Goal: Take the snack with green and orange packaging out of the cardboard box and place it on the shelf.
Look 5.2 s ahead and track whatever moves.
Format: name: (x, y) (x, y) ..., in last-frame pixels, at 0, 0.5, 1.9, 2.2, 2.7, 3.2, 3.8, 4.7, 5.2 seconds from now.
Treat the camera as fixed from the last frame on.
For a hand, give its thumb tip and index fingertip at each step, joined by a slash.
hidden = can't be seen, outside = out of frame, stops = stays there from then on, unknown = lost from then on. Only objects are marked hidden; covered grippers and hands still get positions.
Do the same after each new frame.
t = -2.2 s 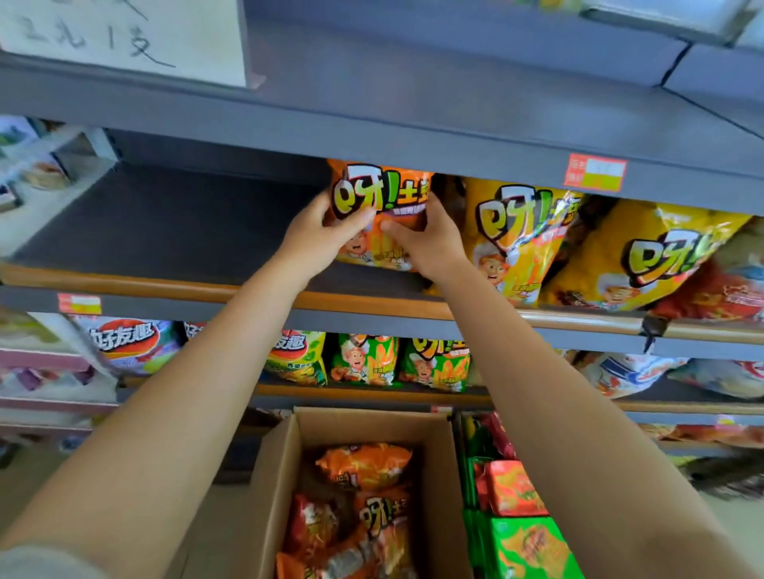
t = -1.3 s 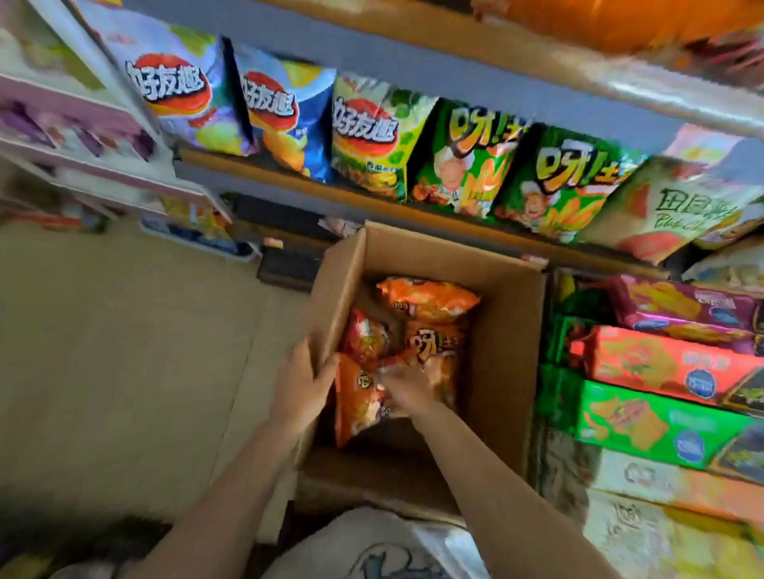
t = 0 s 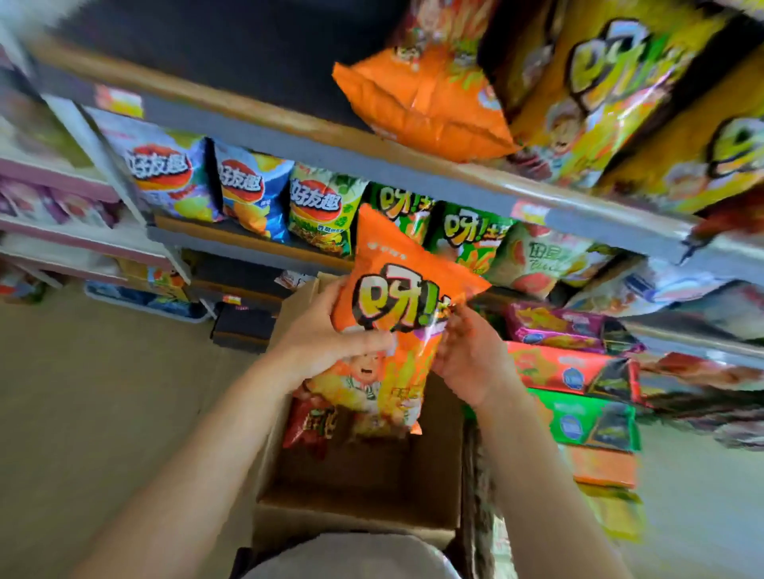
orange potato snack bag: (392, 322) (499, 252) (464, 63) stops
red potato snack bag: (310, 420) (310, 420) (310, 420) (310, 420) (323, 393) (342, 401) (341, 388) (338, 368) (307, 361)
orange potato snack bag: (385, 393) (385, 393) (385, 393) (385, 393) (381, 397) (386, 405) (362, 418) (392, 418) (420, 345)
left hand: (395, 341)/(376, 286) (385, 112)/(399, 129) (392, 130)/(389, 114) (346, 350)/(357, 357) (342, 391)/(300, 386) (363, 395)/(328, 388) (344, 413)/(321, 367) (354, 380)/(311, 338) (339, 334)/(304, 301)
right hand: (456, 303)/(440, 322) (483, 255)/(475, 229) (501, 130)/(500, 136) (400, 351)/(389, 362) (374, 394)/(406, 398) (379, 408)/(396, 405) (362, 434)/(379, 437) (391, 411)/(407, 413) (480, 354)/(479, 309)

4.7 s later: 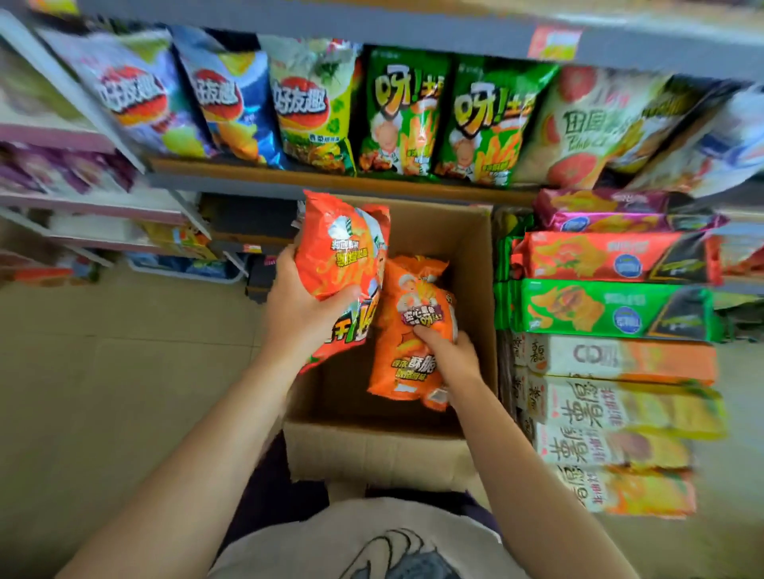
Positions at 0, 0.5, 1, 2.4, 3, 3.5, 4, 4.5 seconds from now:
red potato snack bag: (339, 275) (272, 236) (4, 114) outside (90, 213) (84, 66) outside outside
orange potato snack bag: (414, 334) (405, 201) (151, 101) (306, 15) (209, 130) outside outside outside
left hand: (359, 287)/(309, 249) (304, 199)/(274, 184) (45, 62)/(78, 63) outside (146, 140)/(192, 123) (107, 41)/(118, 52) outside outside
right hand: (412, 326)/(432, 330) (481, 197)/(478, 144) (177, 177)/(217, 22) outside/(307, 20) (190, 60)/(246, 118) outside outside outside

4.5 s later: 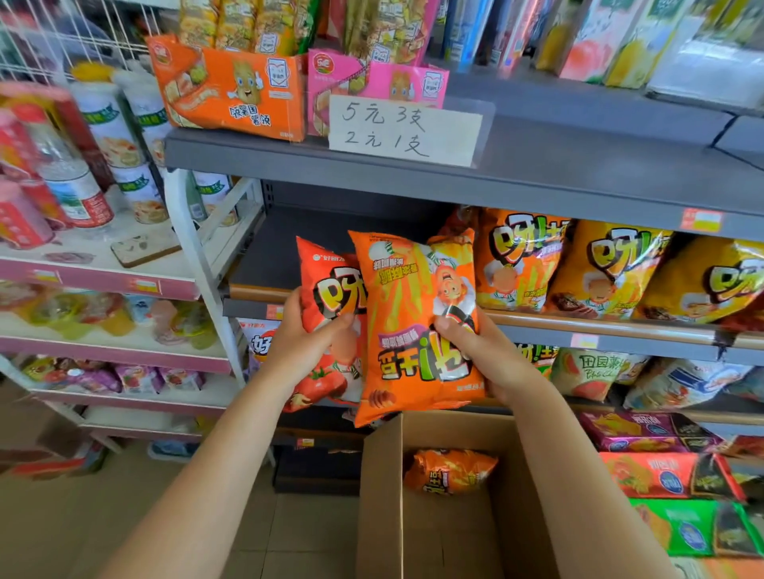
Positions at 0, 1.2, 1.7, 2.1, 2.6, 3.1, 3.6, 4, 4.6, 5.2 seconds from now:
red potato snack bag: (331, 322) (325, 331) (335, 287) hidden hidden hidden (389, 293) (385, 282) hidden hidden
orange potato snack bag: (418, 325) (400, 304) (392, 311) (369, 310) (360, 286) (385, 253) (390, 240) (394, 231) (393, 231) (403, 222)
left hand: (350, 311)/(320, 285) (337, 303)/(306, 288) (380, 296)/(359, 279) (356, 290)/(342, 288) (356, 264)/(344, 265) (376, 215)/(368, 222) (374, 191)/(366, 211) (385, 196)/(375, 205) (401, 231)/(385, 216) (411, 210)/(398, 198)
right hand: (432, 325)/(434, 304) (419, 293)/(409, 302) (401, 325)/(402, 300) (395, 285)/(391, 290) (381, 261)/(375, 278) (407, 211)/(402, 233) (403, 194)/(407, 227) (409, 202)/(419, 215) (406, 230)/(419, 219) (403, 210)/(421, 203)

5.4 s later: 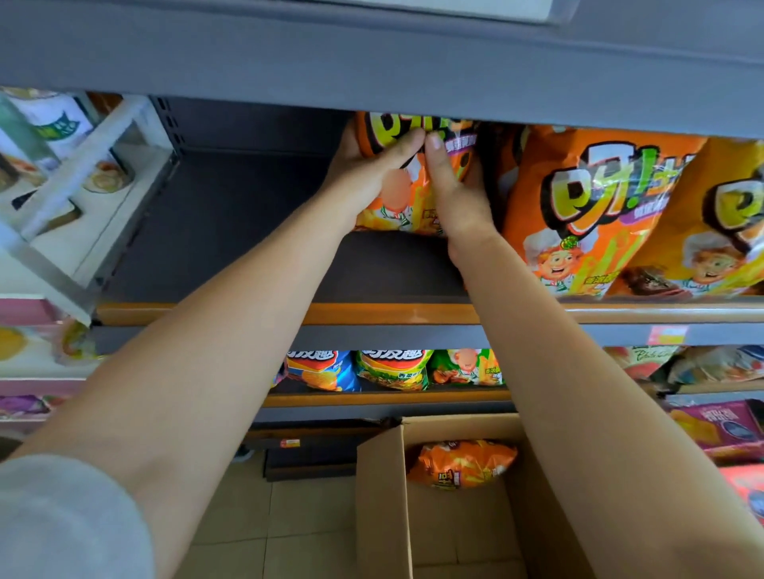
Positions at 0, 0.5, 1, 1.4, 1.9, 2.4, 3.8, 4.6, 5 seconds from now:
orange potato snack bag: (412, 170) (435, 164) (436, 166) (436, 166) (436, 166) (436, 166) hidden hidden hidden
orange potato snack bag: (462, 463) (462, 463) (462, 463) (468, 464) (475, 468) (507, 459) (452, 218) (444, 215) (444, 215)
long green and red snack packs: (746, 489) (746, 489) (746, 489) (746, 489) (746, 489) (746, 489) (746, 489) (746, 489) (704, 522)
left hand: (425, 135)/(393, 118) (448, 126)/(394, 129) (470, 392)/(472, 402) (415, 467)/(392, 454) (415, 467)/(393, 451) (467, 476)/(423, 426) (463, 195)/(412, 196) (559, 463)/(562, 475) (682, 559)/(667, 541)
right hand: (424, 130)/(446, 142) (447, 180)/(476, 166) (516, 407)/(495, 401) (463, 481)/(456, 468) (441, 474)/(437, 464) (569, 406)/(574, 430) (523, 254)/(540, 226) (595, 507)/(578, 512) outside

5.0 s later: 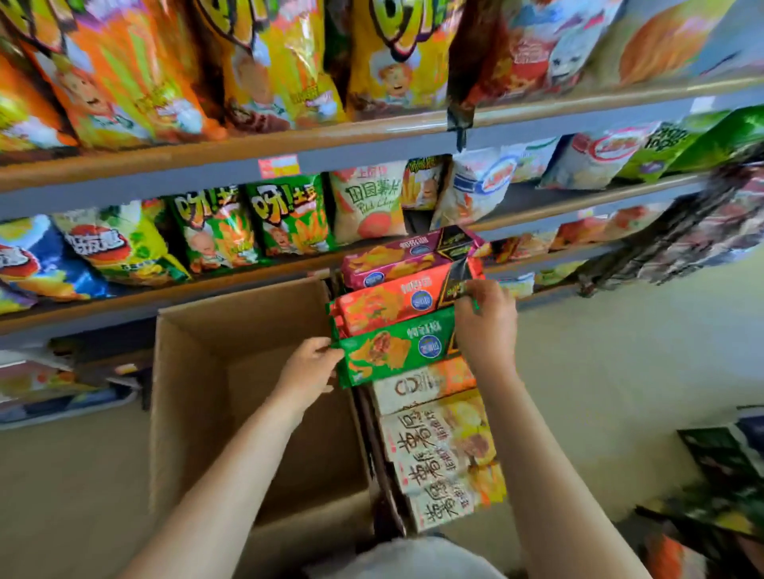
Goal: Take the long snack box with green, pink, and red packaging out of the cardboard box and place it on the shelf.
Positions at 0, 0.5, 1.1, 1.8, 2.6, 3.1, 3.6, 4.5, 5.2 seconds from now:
long green and red snack packs: (406, 328) (412, 328) (404, 289) (304, 297) outside outside outside outside outside
left hand: (340, 350)/(338, 342) (363, 332)/(347, 333) (370, 297)/(342, 299) (236, 387)/(241, 352) outside outside outside outside/(4, 233) (356, 330)/(326, 318)
right hand: (465, 300)/(467, 291) (469, 290)/(479, 302) (461, 267)/(477, 278) (261, 295)/(318, 277) outside outside outside (75, 284)/(48, 305) (447, 308)/(479, 307)

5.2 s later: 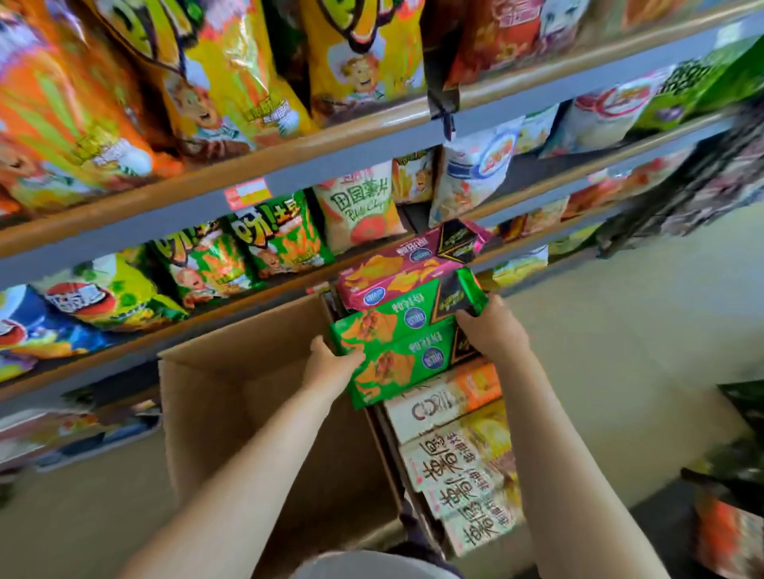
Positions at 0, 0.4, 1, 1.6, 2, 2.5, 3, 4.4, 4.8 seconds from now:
long green snack packs: (408, 337) (418, 329) (414, 318) (315, 354) outside outside outside outside hidden
left hand: (363, 350)/(330, 340) (377, 344)/(354, 343) (370, 353)/(349, 341) (256, 414)/(279, 346) outside outside outside (85, 389)/(114, 382) (359, 327)/(359, 302)
right hand: (458, 313)/(493, 306) (463, 282)/(493, 288) (458, 273)/(464, 283) (298, 284)/(323, 264) outside outside outside (176, 367)/(156, 374) (419, 322)/(421, 334)

